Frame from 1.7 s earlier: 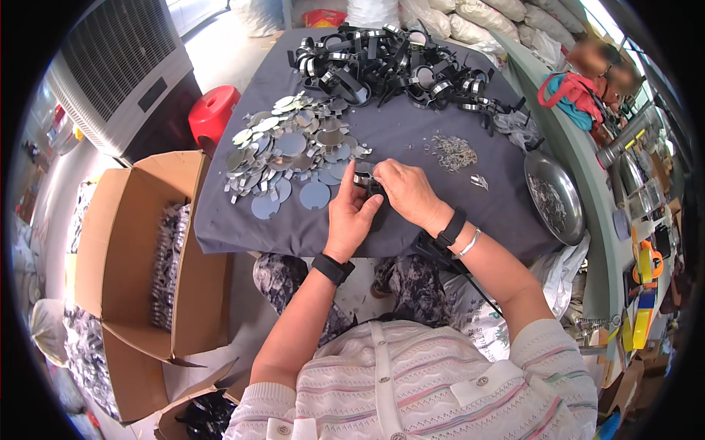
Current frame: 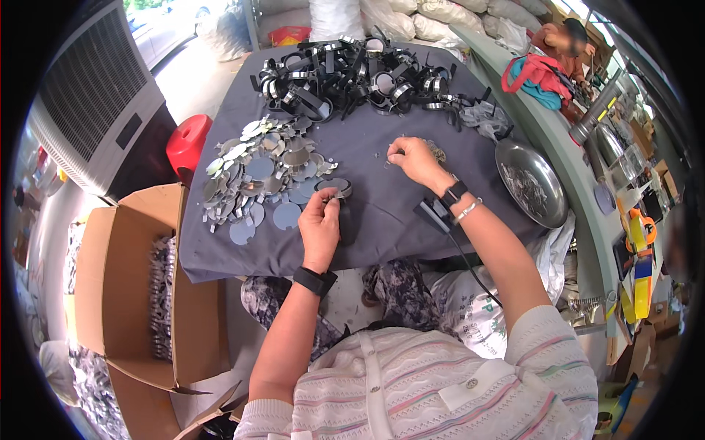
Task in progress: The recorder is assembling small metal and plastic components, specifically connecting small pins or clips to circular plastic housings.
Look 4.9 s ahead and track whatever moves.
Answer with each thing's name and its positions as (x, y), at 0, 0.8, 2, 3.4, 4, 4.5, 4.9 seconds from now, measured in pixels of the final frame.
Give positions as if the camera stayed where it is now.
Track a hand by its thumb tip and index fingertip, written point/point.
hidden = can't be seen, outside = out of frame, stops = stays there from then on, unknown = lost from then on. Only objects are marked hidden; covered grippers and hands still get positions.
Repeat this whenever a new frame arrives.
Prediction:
black plastic ring housing with metal lid: (335, 190) (319, 196) (346, 194) stops
left hand: (335, 200)/(338, 192) (314, 205)/(319, 197) (338, 196)/(342, 192) (340, 196)/(342, 189) (344, 202)/(345, 194) stops
right hand: (391, 160)/(392, 156) (371, 212)/(371, 210) (388, 197)/(383, 187) (377, 190)/(380, 187) (444, 182)/(444, 181) (444, 181)/(444, 180) (419, 185)/(418, 176)

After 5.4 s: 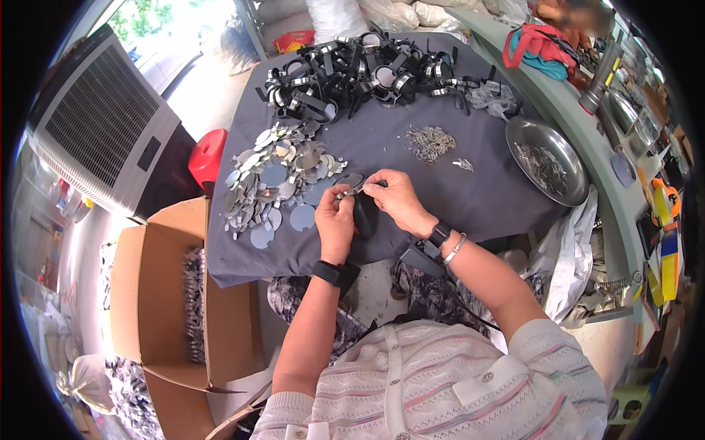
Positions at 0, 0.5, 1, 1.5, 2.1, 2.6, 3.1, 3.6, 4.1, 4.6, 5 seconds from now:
black plastic ring housing with metal lid: (351, 186) (351, 187) (352, 186) (355, 189) (358, 197) (362, 203) (353, 202) (354, 202) (382, 37) hidden hidden
small black hand tool: (380, 183) (377, 188) (375, 188) (383, 189) (393, 190) (383, 202) (363, 203) (359, 192) (401, 195) (393, 199) (391, 197)
left hand: (350, 196)/(351, 190) (347, 198)/(348, 191) (348, 196)/(349, 190) (352, 200)/(352, 191) (345, 202)/(343, 204) (349, 207)/(348, 209) (353, 214)/(349, 212) (354, 211)/(342, 209) (347, 52)/(325, 55) unknown
right hand: (364, 184)/(365, 186) (362, 186)/(362, 189) (360, 192)/(360, 194) (361, 195)/(373, 182) (395, 197)/(397, 192) (378, 214)/(379, 205) (364, 210)/(365, 198) (356, 202)/(357, 192) (399, 198)/(407, 195) (391, 202)/(399, 197) (389, 200)/(395, 196)

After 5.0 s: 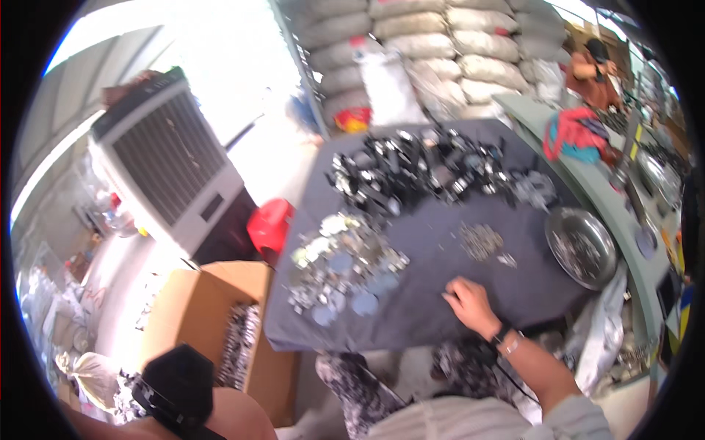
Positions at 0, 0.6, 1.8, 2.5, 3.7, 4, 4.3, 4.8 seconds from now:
small black hand tool: (449, 294) (463, 301) (495, 246) (464, 257) (448, 271) (445, 272) (454, 263) (461, 256)
right hand: (447, 296)/(453, 293) (458, 303)/(467, 301) (490, 246)/(489, 243) (459, 258)/(459, 256) (440, 273)/(443, 269) (436, 275)/(440, 271) (448, 265)/(448, 261) (456, 257)/(456, 254)

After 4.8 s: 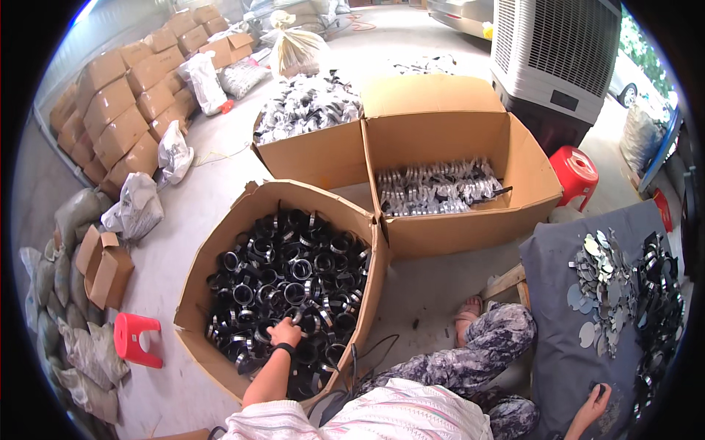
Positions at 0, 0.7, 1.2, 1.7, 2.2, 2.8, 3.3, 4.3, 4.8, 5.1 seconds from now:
small black hand tool: (599, 390) (598, 390) (600, 388) (581, 359) hidden hidden hidden hidden hidden hidden
black plastic ring housing with metal band: hidden (303, 296) (501, 263) (581, 334) (605, 362) (594, 343) (592, 344) (589, 376) (594, 372) (596, 370)
black plastic ring housing with metal band: hidden (299, 301) (494, 269) (587, 342) (586, 277) (595, 330) stops
round metal lid disc: hidden hidden hidden hidden hidden hidden (611, 316) (595, 372) (600, 367) (600, 366)
left hand: (296, 329)/(294, 324) (303, 288)/(308, 284) (503, 250)/(510, 238) (599, 328)/(602, 325) (596, 258)/(592, 252) (579, 362)/(590, 346) (576, 366)/(590, 346) (578, 389)/(601, 360) (578, 387)/(594, 371) (580, 383)/(591, 373)
right hand: (600, 387)/(600, 385) (598, 384)/(595, 388) (600, 380)/(601, 380) (577, 367)/(586, 358) (595, 386)/(580, 395) (582, 371)/(575, 373) (603, 327)/(605, 326) (591, 386)/(595, 385) stops

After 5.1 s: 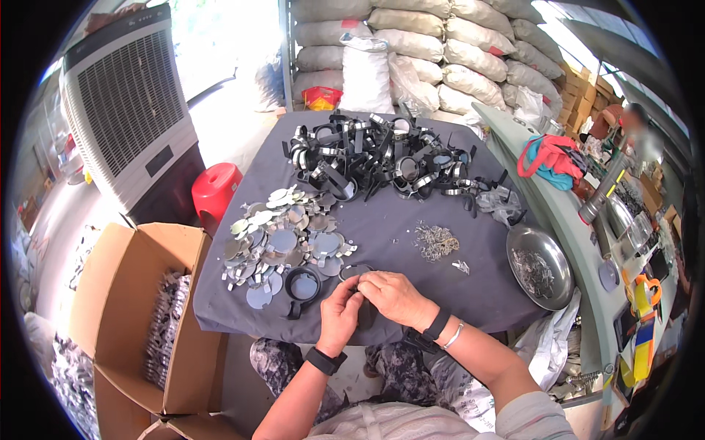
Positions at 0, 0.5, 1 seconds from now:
left hand: (364, 297)/(361, 280) (350, 293)/(352, 283) (363, 285)/(366, 274)
right hand: (368, 293)/(370, 289) (386, 240)/(384, 240) (403, 249)/(405, 252)

